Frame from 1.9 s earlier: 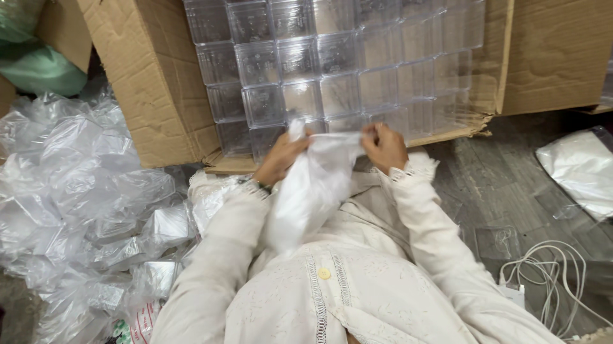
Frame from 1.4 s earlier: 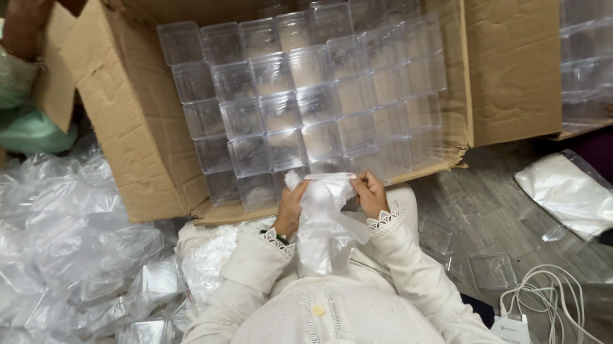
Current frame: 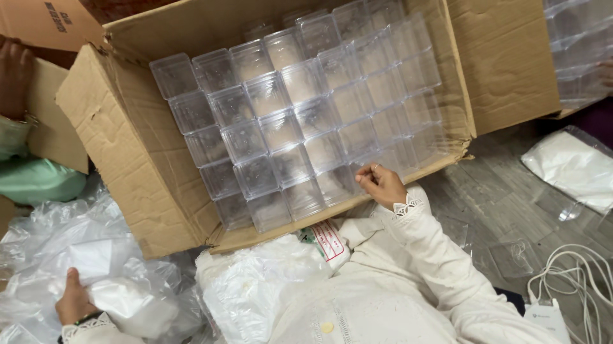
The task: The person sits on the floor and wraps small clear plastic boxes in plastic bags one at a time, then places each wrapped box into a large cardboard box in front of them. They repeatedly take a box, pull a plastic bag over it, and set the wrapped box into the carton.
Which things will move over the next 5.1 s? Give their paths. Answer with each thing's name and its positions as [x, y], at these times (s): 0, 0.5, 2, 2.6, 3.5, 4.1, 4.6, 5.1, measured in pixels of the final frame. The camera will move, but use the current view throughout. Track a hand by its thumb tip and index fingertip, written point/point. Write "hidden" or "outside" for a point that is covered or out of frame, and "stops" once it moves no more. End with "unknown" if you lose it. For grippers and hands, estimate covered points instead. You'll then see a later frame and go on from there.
bunch of folded plastic bags: [129, 304] [180, 219] [210, 173] [243, 242] [247, 268] [361, 318] [218, 212] [244, 196]
left hand: [72, 265]/[85, 281] [163, 172]/[155, 172] [221, 125]/[202, 134] [249, 188]/[229, 189] [257, 226]/[244, 219] outside [217, 155]/[204, 164] [249, 150]/[232, 155]
right hand: [358, 178]/[358, 176] [419, 92]/[424, 87] [391, 72]/[412, 45] [377, 143]/[403, 97] [319, 224]/[315, 193] [370, 214]/[371, 201] [321, 130]/[313, 103] [318, 133]/[315, 110]

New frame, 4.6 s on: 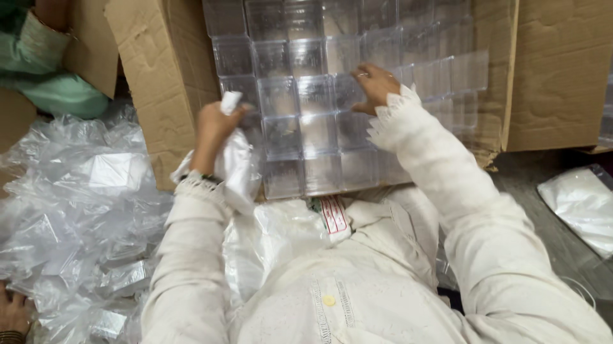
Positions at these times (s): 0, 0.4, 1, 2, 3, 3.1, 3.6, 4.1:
bunch of folded plastic bags: [238, 162] [263, 154] [235, 168] [300, 210] [298, 230] [294, 236] [239, 217] [263, 210]
clear plastic bag: hidden hidden hidden hidden [310, 209] [311, 217] [267, 181] [236, 154]
left hand: [249, 108]/[234, 113] [278, 111]/[261, 112] [255, 122]/[238, 121] [281, 158]/[289, 144] [294, 190]/[286, 182] [294, 185]/[292, 183] [240, 153]/[244, 151] [230, 161]/[234, 156]
right hand: [355, 107]/[354, 78] [349, 111]/[350, 87] [333, 119]/[333, 80] [319, 215]/[322, 178] [314, 181]/[311, 183] [308, 185]/[305, 187] [295, 147]/[296, 137] [278, 133]/[282, 141]

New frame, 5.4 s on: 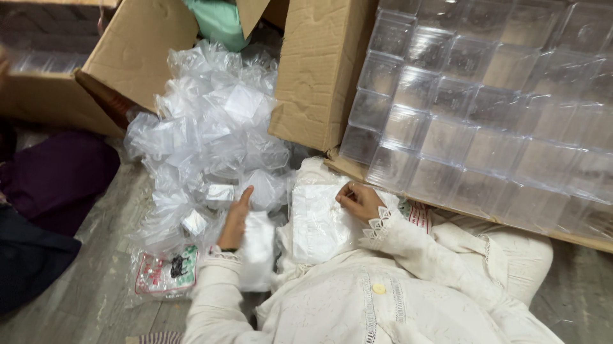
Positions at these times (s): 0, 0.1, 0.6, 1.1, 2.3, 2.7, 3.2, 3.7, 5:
bunch of folded plastic bags: [257, 248] [269, 233] [305, 214] [344, 232] [387, 178] [368, 207] [330, 251] [256, 221] [371, 221]
clear plastic bag: [261, 189] [259, 178] [250, 172] hidden hidden hidden hidden hidden hidden
clear plastic bag: hidden hidden hidden [375, 209] [420, 152] [393, 188] [387, 220] [254, 158] [245, 160]
left hand: [249, 181]/[249, 193] [243, 173]/[248, 191] [279, 160]/[281, 152] [367, 173]/[355, 177] [412, 115]/[411, 121] [373, 145]/[372, 148] [365, 200]/[372, 200] [242, 158]/[246, 167] [378, 177]/[372, 173]
right hand: [339, 198]/[341, 198] [339, 199]/[341, 199] [336, 194]/[335, 175] [386, 179]/[386, 169] [458, 126]/[460, 124] [429, 163]/[426, 167] [387, 173]/[385, 174] [360, 201]/[360, 202] [396, 174]/[389, 174]

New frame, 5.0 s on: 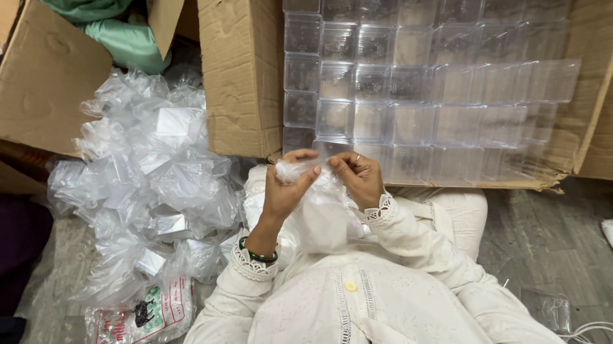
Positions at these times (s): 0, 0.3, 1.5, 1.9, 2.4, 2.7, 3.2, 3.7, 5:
bunch of folded plastic bags: [319, 212] [320, 221] [299, 223] [279, 253] [225, 242] [188, 202] [296, 181] [333, 197] [333, 204]
clear plastic bag: [326, 186] [330, 197] [319, 193] [303, 203] [193, 159] [157, 144] hidden hidden hidden
clear plastic bag: hidden hidden hidden hidden hidden hidden hidden [347, 184] [360, 184]
left hand: [316, 168]/[311, 165] [319, 174]/[318, 180] [287, 162]/[290, 163] [270, 195]/[277, 197] [174, 184]/[174, 170] [145, 147]/[138, 162] [287, 152]/[290, 137] [334, 165]/[331, 155] [347, 164]/[352, 156]
right hand: [334, 162]/[329, 164] [337, 174]/[332, 176] [337, 160]/[338, 163] [308, 181]/[309, 181] [294, 195]/[296, 193] [308, 190]/[311, 184] [303, 189]/[301, 172] [350, 162]/[348, 157] [391, 161]/[388, 161]

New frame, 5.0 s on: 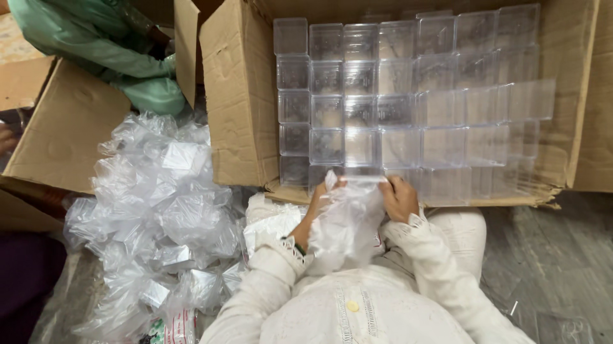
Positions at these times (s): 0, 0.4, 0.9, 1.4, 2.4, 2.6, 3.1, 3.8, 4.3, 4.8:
bunch of folded plastic bags: [333, 229] [331, 243] [282, 276] [252, 295] [237, 232] [278, 240] [298, 242] [315, 249] [369, 199] [349, 209]
clear plastic bag: [356, 208] [348, 211] [294, 236] [252, 224] [182, 150] stops
clear plastic bag: hidden hidden hidden hidden hidden hidden [297, 210] [329, 218] [390, 166] [362, 178]
left hand: [345, 189]/[349, 181] [345, 203]/[351, 196] [280, 225]/[287, 214] [252, 252]/[263, 240] [221, 186]/[225, 188] [272, 193]/[270, 182] [297, 195]/[295, 210] [316, 201]/[322, 208] [368, 143]/[371, 138] [334, 148]/[337, 154]
right hand: [385, 184]/[383, 184] [384, 193]/[383, 198] [319, 202]/[319, 204] [288, 207]/[291, 211] [280, 206]/[279, 189] [281, 200]/[280, 190] [312, 188]/[311, 193] [345, 190]/[345, 198] [416, 141]/[421, 136] [386, 148]/[386, 153]

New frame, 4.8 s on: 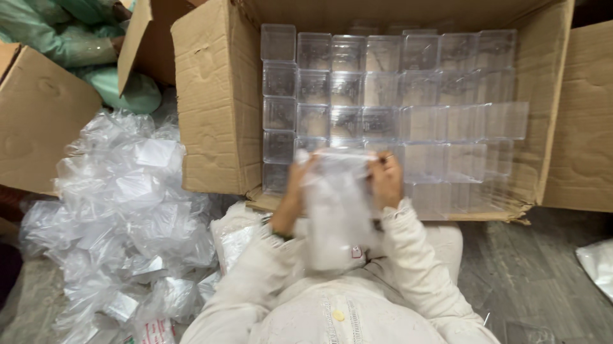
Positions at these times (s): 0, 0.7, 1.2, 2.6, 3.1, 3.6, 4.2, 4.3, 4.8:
bunch of folded plastic bags: [330, 220] [257, 301] [164, 236] [313, 247] [315, 259] [346, 235] [328, 258] [326, 262] [131, 230]
clear plastic bag: [345, 191] [287, 246] [140, 173] [150, 164] [150, 164] [150, 164] [150, 164] [150, 164] hidden
clear plastic bag: hidden hidden hidden [338, 214] [346, 243] [351, 206] [353, 240] [358, 238] [120, 167]
left hand: [318, 158]/[321, 164] [263, 233]/[277, 233] [125, 176]/[137, 194] [327, 202]/[327, 202] [325, 223]/[335, 226] [355, 188]/[357, 186] [335, 219]/[342, 217] [336, 227]/[347, 233] [109, 181]/[92, 171]
right hand: [369, 160]/[369, 165] [292, 203]/[289, 205] [281, 201]/[283, 198] [352, 204]/[349, 205] [369, 214]/[362, 219] [394, 190]/[396, 195] [381, 217]/[376, 214] [367, 220]/[362, 217] [440, 133]/[449, 129]

